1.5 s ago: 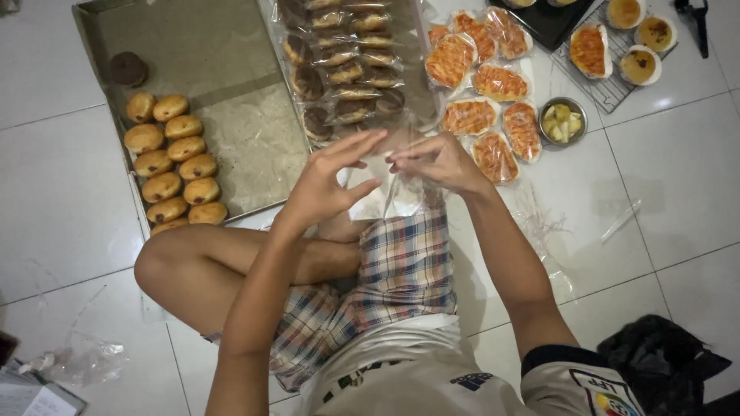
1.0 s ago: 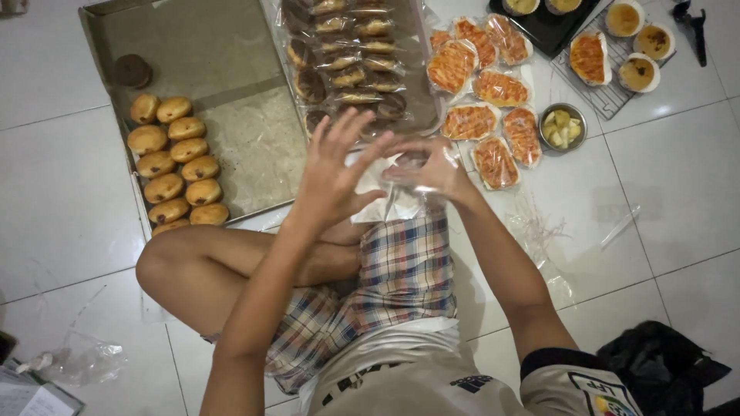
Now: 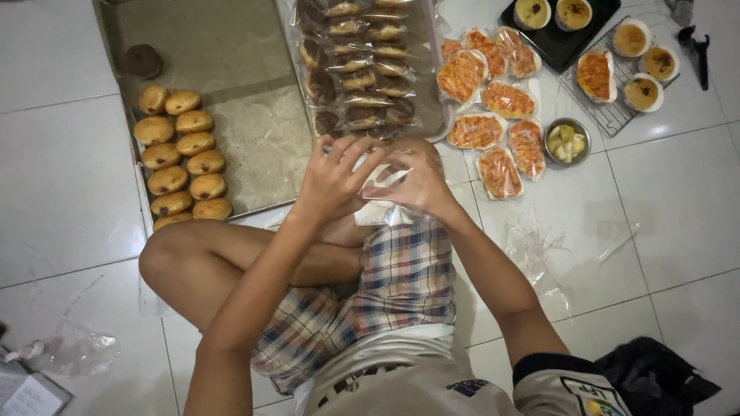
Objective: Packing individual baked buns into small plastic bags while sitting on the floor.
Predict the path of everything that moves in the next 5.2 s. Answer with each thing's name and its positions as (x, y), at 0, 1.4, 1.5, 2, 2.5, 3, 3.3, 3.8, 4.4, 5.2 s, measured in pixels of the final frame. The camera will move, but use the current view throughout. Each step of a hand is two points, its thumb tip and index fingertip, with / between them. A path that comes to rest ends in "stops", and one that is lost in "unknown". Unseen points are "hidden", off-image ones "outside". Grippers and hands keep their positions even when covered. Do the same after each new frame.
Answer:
chocolate-topped donut: (142, 61) (142, 61) (142, 61) (152, 68) (158, 78) (159, 51) (194, 28) (403, 61) (466, 168) (451, 194)
small clear plastic bag: (391, 185) (96, 98) (107, 95) (103, 83) (98, 75) (70, 49) (76, 45) (223, 69) (408, 178) (421, 183)
left hand: (369, 176)/(388, 147) (136, 123)/(88, 96) (141, 122)/(102, 100) (138, 99)/(109, 83) (140, 91)/(110, 77) (119, 71)/(80, 52) (65, 40)/(58, 17) (267, 126)/(238, 41) (403, 218)/(406, 143) (416, 225)/(426, 160)
right hand: (374, 192)/(379, 164) (193, 46)/(197, 46) (182, 62)/(188, 59) (176, 67)/(171, 55) (179, 81)/(169, 65) (171, 52)/(169, 35) (217, 34)/(201, 12) (427, 91)/(412, 41) (479, 200)/(488, 141) (457, 218)/(474, 176)

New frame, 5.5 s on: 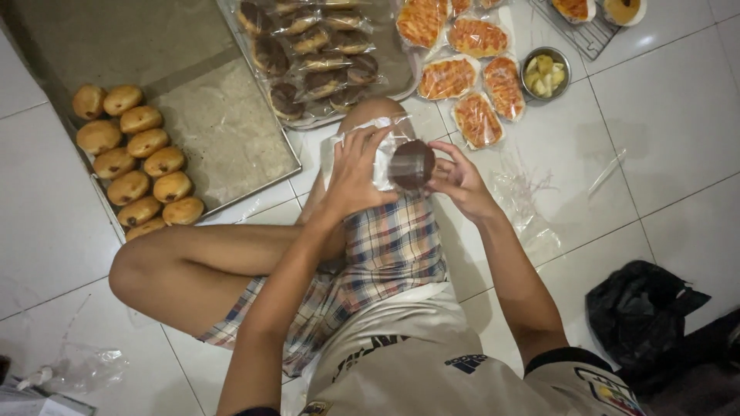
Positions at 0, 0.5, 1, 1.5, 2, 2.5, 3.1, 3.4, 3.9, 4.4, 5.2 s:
chocolate-topped donut: (412, 165) (404, 166) (389, 171) (380, 173) (373, 163) (365, 167) (352, 153) (362, 155) (371, 162) (376, 164) (381, 168)
small clear plastic bag: (399, 162) (400, 162) (389, 166) (381, 164) (375, 163) (371, 160) (365, 149) (369, 143) (375, 151) (378, 153) (381, 158)
left hand: (393, 197)/(391, 128) (395, 153)/(388, 137) (376, 139)/(380, 140) (370, 141)/(377, 142) (362, 128)/(370, 127) (400, 171)/(366, 127) (359, 147)/(348, 118) (365, 144)/(361, 121) (350, 143)/(352, 137) stops
right hand: (427, 183)/(430, 141) (423, 176)/(419, 146) (424, 158)/(411, 150) (407, 181)/(406, 178) (388, 170)/(389, 167) (353, 134)/(360, 133) (392, 132)/(389, 115) (391, 127)/(388, 122) (408, 132)/(399, 132) (401, 137)/(400, 132) (401, 134)/(401, 126)

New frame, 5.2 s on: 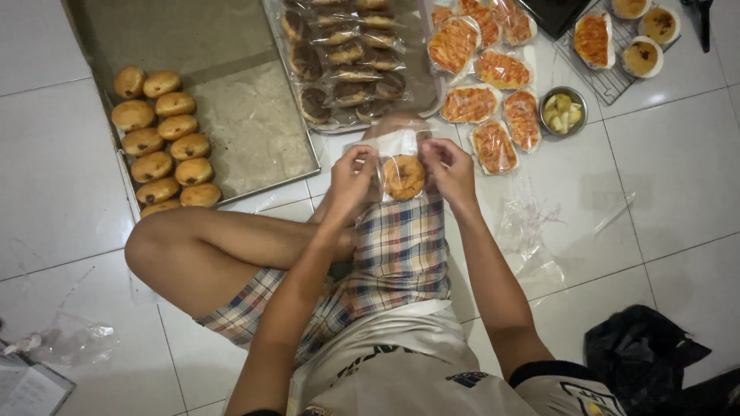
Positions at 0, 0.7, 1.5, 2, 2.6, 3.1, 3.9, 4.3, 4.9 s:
left hand: (373, 153)/(376, 149) (434, 139)/(430, 131) (429, 134)/(427, 134) (420, 126)/(414, 122) (305, 109)/(307, 106) (392, 236)/(388, 233) (391, 149)/(389, 142) (384, 151)/(386, 144) (377, 156)/(384, 148)
right hand: (425, 148)/(425, 140) (433, 141)/(430, 132) (432, 138)/(427, 134) (437, 140)/(433, 136) (445, 143)/(441, 137) (446, 146)/(441, 141) (427, 152)/(428, 147) (433, 152)/(433, 145) (436, 164)/(433, 161)

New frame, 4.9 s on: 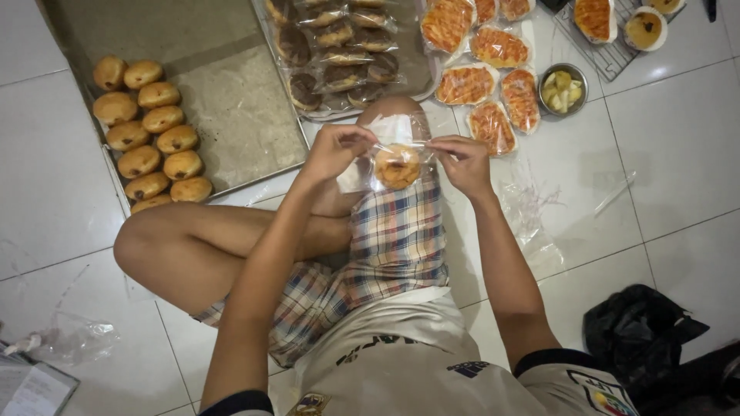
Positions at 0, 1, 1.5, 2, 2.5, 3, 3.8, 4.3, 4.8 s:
chocolate-topped donut: (397, 165) (392, 159) (410, 149) (450, 39) outside outside outside hidden hidden
small clear plastic bag: (398, 163) (392, 159) (410, 148) (450, 37) outside outside outside hidden hidden
left hand: (370, 142)/(377, 134) (375, 146)/(377, 133) (393, 135)/(403, 127) (364, 82)/(367, 65) (358, 4)/outside outside (354, 72)/(364, 38) (344, 161)/(335, 141) (354, 155)/(341, 146)
right hand: (431, 149)/(428, 146) (417, 157)/(421, 148) (410, 165)/(413, 131) (470, 57)/(467, 44) outside outside (389, 55)/(379, 56) (420, 141)/(418, 130) (411, 166)/(434, 144)

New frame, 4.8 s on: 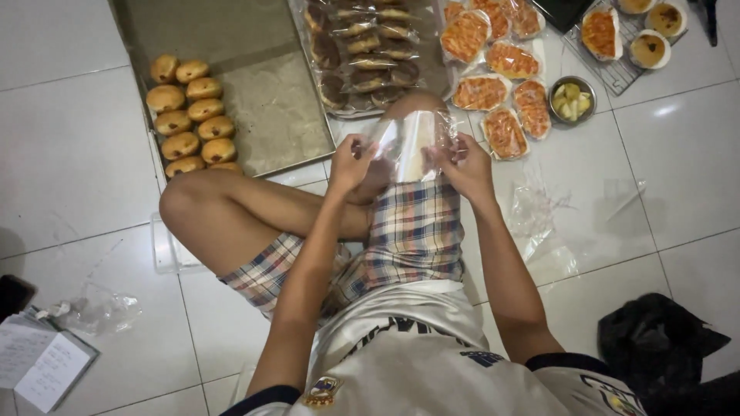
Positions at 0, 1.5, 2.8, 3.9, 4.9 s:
stack of clear plastic bags: (410, 146) (494, 175) hidden hidden (468, 173)
left hand: (378, 144)/(366, 139) (420, 142)/(413, 115) (303, 135)/(297, 122) (473, 138)/(477, 122) (458, 130)/(457, 121)
right hand: (431, 153)/(452, 136) (531, 163)/(537, 160) (329, 103)/(328, 97) (521, 176)/(526, 177) (473, 143)/(470, 144)

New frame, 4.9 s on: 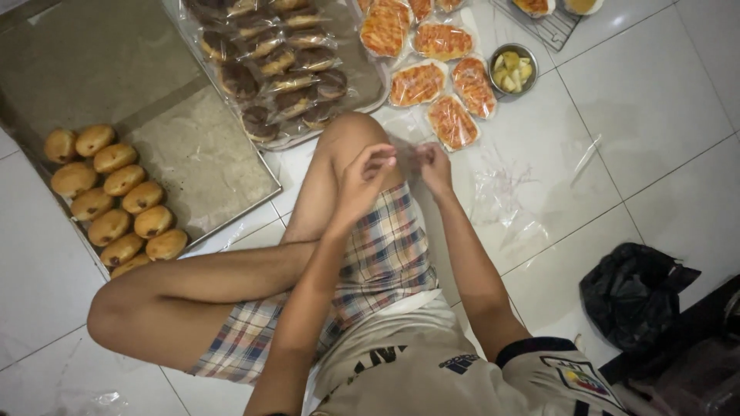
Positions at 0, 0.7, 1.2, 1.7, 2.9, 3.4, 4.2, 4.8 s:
stack of clear plastic bags: (425, 168) (371, 143) (341, 159) (343, 159) (361, 155) (362, 154) (362, 157) (362, 165)
small clear plastic bag: hidden hidden hidden hidden hidden hidden (388, 145) (440, 153)
left hand: (394, 159)/(392, 146) (348, 161)/(313, 138) (321, 170)/(289, 146) (315, 165)/(276, 144) (361, 173)/(361, 154) (360, 173)/(361, 154) (359, 176)/(360, 157) (397, 202)/(361, 132)
right hand: (420, 144)/(419, 144) (442, 141)/(448, 130) (439, 148)/(449, 108) (442, 174)/(462, 147) (386, 153)/(379, 135) (394, 143)/(383, 128) (398, 140)/(396, 129) (457, 151)/(463, 146)

